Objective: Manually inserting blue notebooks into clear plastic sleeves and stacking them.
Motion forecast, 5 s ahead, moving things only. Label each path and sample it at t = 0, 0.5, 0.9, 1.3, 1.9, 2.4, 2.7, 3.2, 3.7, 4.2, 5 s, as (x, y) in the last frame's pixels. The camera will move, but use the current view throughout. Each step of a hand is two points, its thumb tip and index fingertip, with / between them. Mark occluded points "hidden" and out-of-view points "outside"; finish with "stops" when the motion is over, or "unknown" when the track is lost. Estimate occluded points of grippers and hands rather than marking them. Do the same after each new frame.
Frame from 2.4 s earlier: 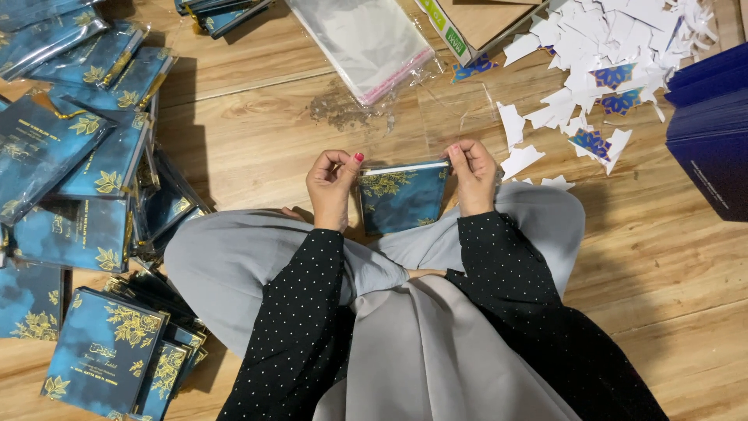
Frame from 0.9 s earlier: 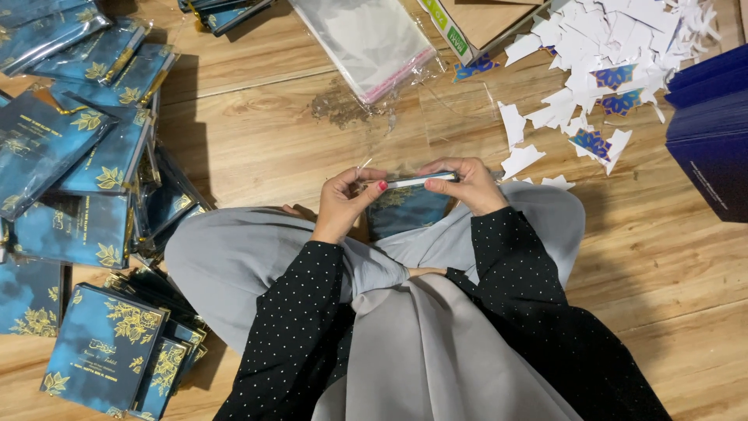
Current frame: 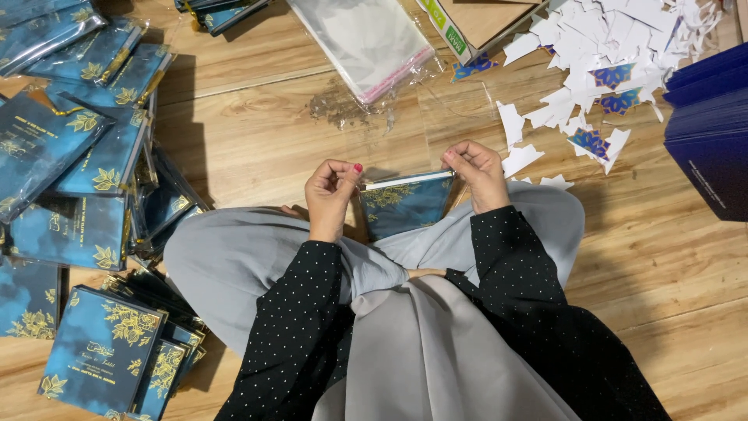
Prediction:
blue notebook in clear plastic sleeve: (406, 205) (405, 205) (405, 203) (402, 202) (395, 155) (414, 129) (396, 140) (381, 149) outside (51, 50) (51, 50)
left hand: (361, 164)/(358, 166) (358, 179)/(353, 161) (355, 196)/(366, 193) (369, 223)/(364, 219) (360, 163)/(365, 153) (342, 150)/(342, 140) (372, 168)/(370, 160) (357, 170)/(356, 165) (72, 30)/(91, 33) (157, 8)/outside (355, 51)/(343, 23)
right hand: (445, 154)/(445, 152) (446, 164)/(444, 153) (450, 167)/(443, 168) (447, 192)/(442, 192) (466, 153)/(443, 159) (438, 175)/(446, 142) (425, 174)/(432, 143) (425, 168)/(423, 162) (416, 169)/(411, 162) (412, 175)/(405, 170) (398, 82)/(389, 64)

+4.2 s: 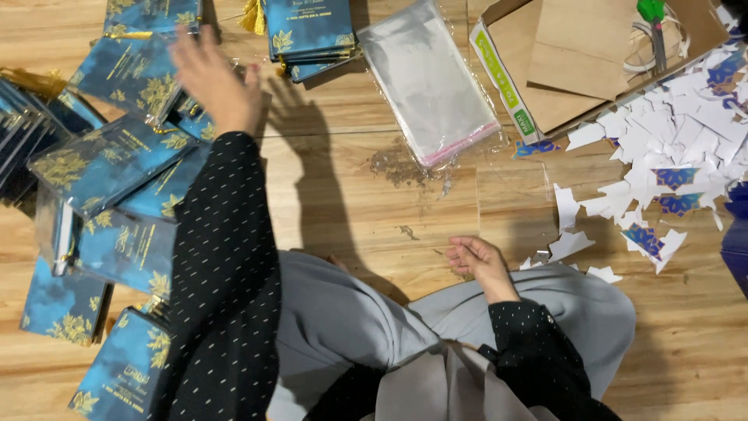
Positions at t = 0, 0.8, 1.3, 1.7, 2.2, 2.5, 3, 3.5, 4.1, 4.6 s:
clear plastic sleeve: hidden hidden hidden hidden hidden (451, 101) (467, 102) (691, 168) (497, 179) (382, 190)
pack of clear plastic sleeves: (429, 84) (429, 84) (429, 84) (429, 84) (429, 84) (423, 95) (436, 95) (437, 106) stops
left hand: (250, 63)/(198, 29) (421, 121)/(415, 94) (420, 126)/(413, 94) (420, 125)/(414, 92) (421, 124)/(413, 92) (422, 125)/(414, 92) (400, 130)/(423, 150) (424, 131)/(413, 123) (396, 155)/(411, 148) (395, 213)/(394, 191)
right hand: (458, 249)/(451, 242) (459, 158)/(454, 139) (454, 163)/(448, 155) (453, 155)/(448, 155) (458, 152)/(456, 150) (484, 148)/(476, 151) (515, 148)/(507, 145) outside (614, 171)/(610, 170) (441, 230)/(438, 226)

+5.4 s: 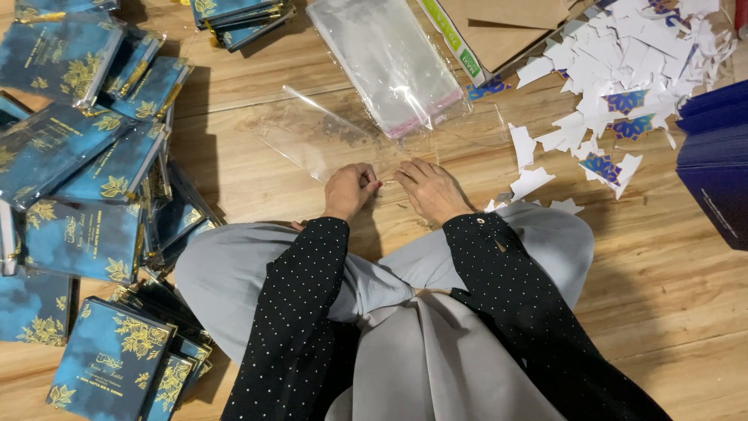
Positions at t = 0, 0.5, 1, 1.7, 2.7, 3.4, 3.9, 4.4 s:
blue notebook with gold tassel: (236, 7) (236, 7) (236, 7) outside (421, 194) (410, 216) (403, 211) (389, 217)
clear plastic sleeve: (327, 140) (331, 138) (329, 152) (329, 147) (310, 154) stops
left hand: (379, 185)/(372, 183) (378, 173)/(371, 176) outside (238, 26)/(205, 40) (367, 182)/(368, 179) (369, 184)/(371, 163) (369, 177)/(372, 166) (376, 182)/(369, 173)
right hand: (408, 189)/(397, 176) (398, 189)/(392, 177) (391, 170)/(388, 161) (403, 146)/(398, 143) (445, 177)/(449, 177) (448, 185)/(463, 189) (435, 184)/(433, 184) (386, 201)/(417, 155)

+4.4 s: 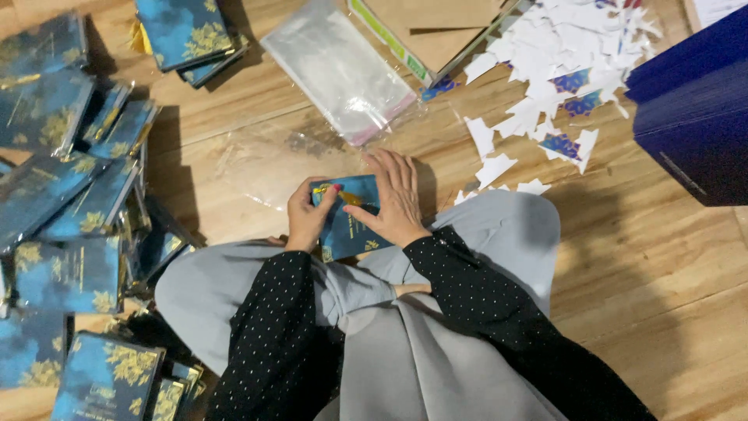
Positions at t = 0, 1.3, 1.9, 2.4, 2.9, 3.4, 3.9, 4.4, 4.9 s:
blue notebook with gold tassel: (354, 218) (379, 226) (418, 183) (388, 222) (387, 218) (388, 209) (387, 204) (389, 205) (381, 202)
clear plastic sleeve: (278, 170) (275, 168) (272, 169) (271, 189) (294, 164) (300, 155) (304, 154) (300, 161) (291, 163)
left hand: (339, 187)/(332, 180) (331, 200)/(323, 200) (330, 210)/(322, 195) (331, 208)/(330, 196) (341, 202)/(342, 197) (334, 202)/(338, 192) (329, 202)/(331, 187) (320, 205)/(325, 217) (304, 188)/(304, 195)
right hand: (345, 202)/(368, 156) (363, 198)/(373, 198) (411, 149)/(418, 156) (372, 195)/(380, 193) (385, 188)/(398, 187) (394, 178)/(408, 176) (396, 173)/(407, 175) (398, 175)/(408, 175) (386, 170)/(400, 168)

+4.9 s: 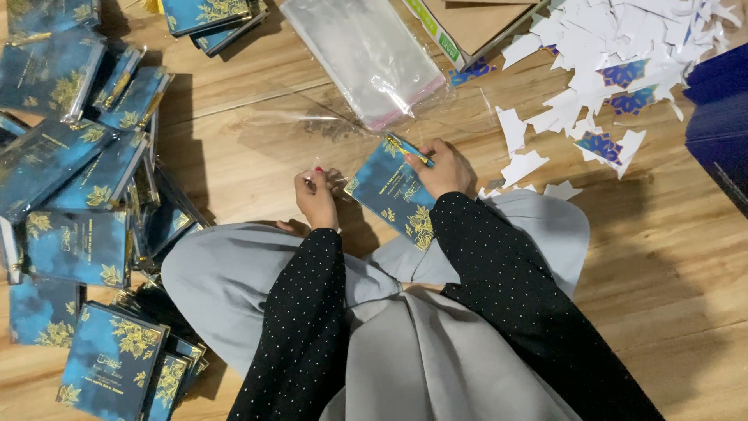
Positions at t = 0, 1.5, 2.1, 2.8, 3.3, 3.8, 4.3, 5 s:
blue notebook with gold tassel: (397, 189) (384, 191) (366, 185) (365, 194) (371, 194) (367, 201) (385, 187) (400, 187)
clear plastic sleeve: (306, 140) (291, 144) (278, 141) (251, 153) (258, 145) (270, 142) (264, 138) (272, 148)
left hand: (318, 169)/(317, 176) (313, 167)/(336, 159) (323, 168)/(307, 164) (309, 184)/(260, 204) (339, 170)/(322, 153) (339, 172)/(339, 169) (321, 178)/(305, 167) (319, 174)/(316, 175)
right hand: (406, 157)/(422, 155) (392, 161)/(404, 158) (376, 160)/(384, 152) (376, 125)/(389, 132) (363, 189)/(386, 168) (363, 202)/(388, 173) (384, 159)/(401, 157) (407, 157)/(412, 156)

